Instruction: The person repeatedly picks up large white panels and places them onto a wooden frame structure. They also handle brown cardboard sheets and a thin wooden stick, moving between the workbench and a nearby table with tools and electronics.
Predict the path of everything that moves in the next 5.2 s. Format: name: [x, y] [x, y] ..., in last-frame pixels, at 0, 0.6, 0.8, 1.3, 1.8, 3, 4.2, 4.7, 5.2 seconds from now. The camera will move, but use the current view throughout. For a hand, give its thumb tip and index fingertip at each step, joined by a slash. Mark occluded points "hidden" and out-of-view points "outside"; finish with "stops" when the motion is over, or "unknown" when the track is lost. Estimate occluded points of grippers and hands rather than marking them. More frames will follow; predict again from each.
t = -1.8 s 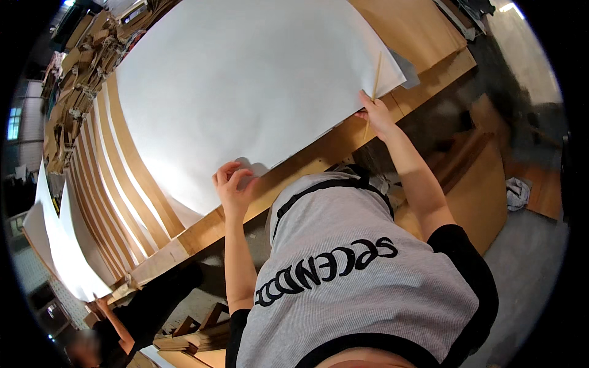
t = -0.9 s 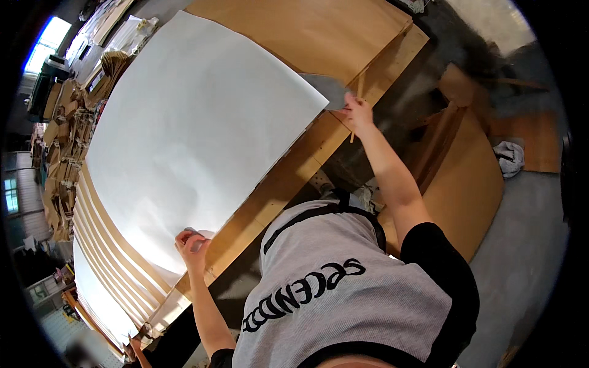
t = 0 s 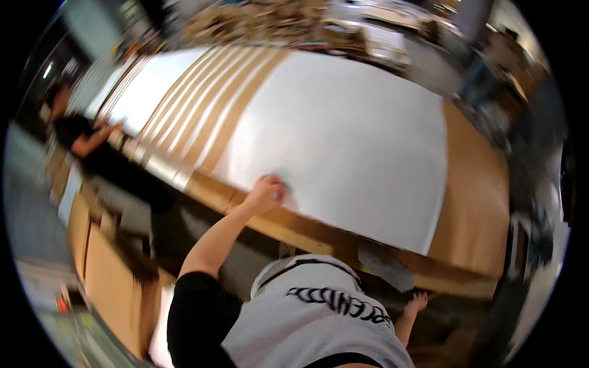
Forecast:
thin wooden stick: [410, 294] [362, 197] [273, 183] [272, 195] [361, 260] [442, 362] outside outside outside
large white sheet: [341, 143] [313, 143] [312, 138] [321, 132] [341, 141] hidden hidden hidden hidden
left hand: [278, 200]/[278, 197] [231, 181]/[236, 190] [232, 184]/[238, 193] [229, 186]/[232, 196] [231, 187]/[235, 193] [458, 351]/[451, 353] [467, 305]/[466, 305] [465, 322]/[465, 321] [468, 316]/[466, 315]
right hand: [425, 293]/[425, 289] [364, 198]/[365, 192] [276, 184]/[275, 180] [276, 196]/[277, 193] [362, 270]/[365, 267] outside outside outside outside

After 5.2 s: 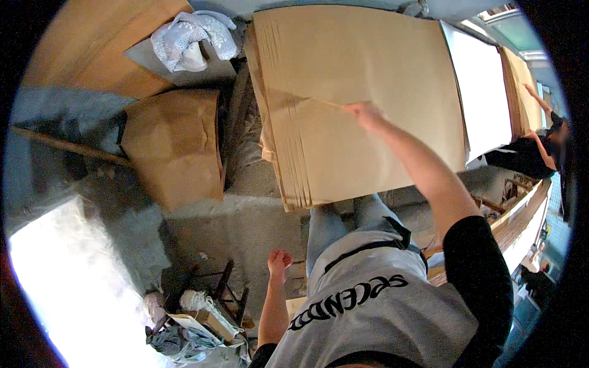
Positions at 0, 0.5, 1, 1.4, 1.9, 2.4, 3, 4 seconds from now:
thin wooden stick: [333, 105] [342, 107] [333, 109] [322, 124] [347, 131] [454, 177] [447, 165] [430, 172]
brown cardboard sheet: [368, 106] [368, 106] [368, 106] [368, 106] [375, 105] [378, 118] [385, 133] [371, 130]
left hand: [281, 251]/[284, 250] [276, 248]/[278, 250] [275, 239]/[277, 240] [288, 192]/[289, 192] [295, 156]/[295, 156] [348, 205]/[348, 193] [360, 194]/[361, 195] [373, 190]/[373, 193]
right hand: [350, 112]/[340, 108] [350, 116]/[339, 111] [341, 118]/[332, 114] [334, 134]/[326, 128] [362, 145]/[358, 136] [455, 188]/[455, 187] [454, 172]/[451, 166] [444, 176]/[436, 171]

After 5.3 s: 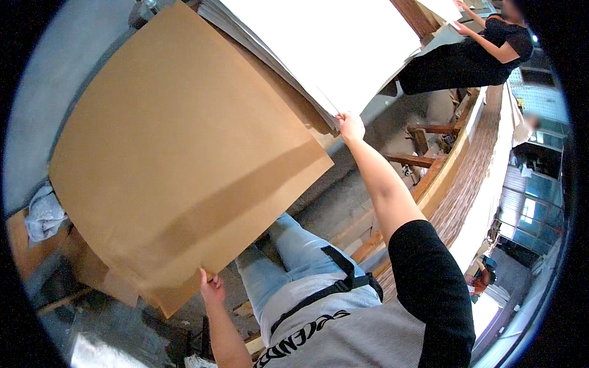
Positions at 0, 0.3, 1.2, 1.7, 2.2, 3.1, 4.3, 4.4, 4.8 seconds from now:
thin wooden stick: [335, 109] [347, 94] [174, 288] [197, 315] [303, 146] [341, 149] [333, 168] [317, 172] [319, 179]
brown cardboard sheet: [184, 152] [179, 155] [120, 188] [174, 199] [250, 221] [156, 259] [133, 262] [124, 263] [110, 261]
large white sheet: [331, 41] [322, 28] [141, 255] [127, 262] [156, 201] [172, 222] [177, 225] [174, 226] [175, 212]
left hand: [200, 271]/[207, 270] [202, 270]/[210, 269] [219, 247]/[223, 247] [220, 257]/[223, 257] [209, 259]/[215, 259] [197, 282]/[204, 275] [191, 282]/[197, 278] [190, 282]/[196, 278] [187, 284]/[192, 281]
right hand: [339, 117]/[340, 116] [347, 108]/[351, 108] [180, 281]/[169, 272] [200, 304]/[193, 299] [288, 153]/[281, 157] [326, 145]/[320, 147] [331, 163]/[331, 164] [321, 173]/[322, 174] [304, 181]/[306, 186]

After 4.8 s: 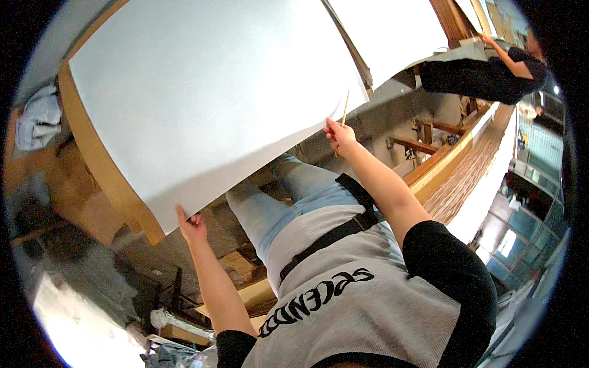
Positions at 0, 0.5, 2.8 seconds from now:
thin wooden stick: [343, 121] [342, 121] [407, 366]
brown cardboard sheet: [101, 156] [100, 145] [531, 236]
large white sheet: [212, 92] [222, 78] [491, 283]
left hand: [177, 209]/[183, 207] [165, 215]/[171, 213] [517, 232]/[513, 235]
right hand: [329, 119]/[329, 126] [327, 124]/[325, 130] [416, 358]/[407, 365]

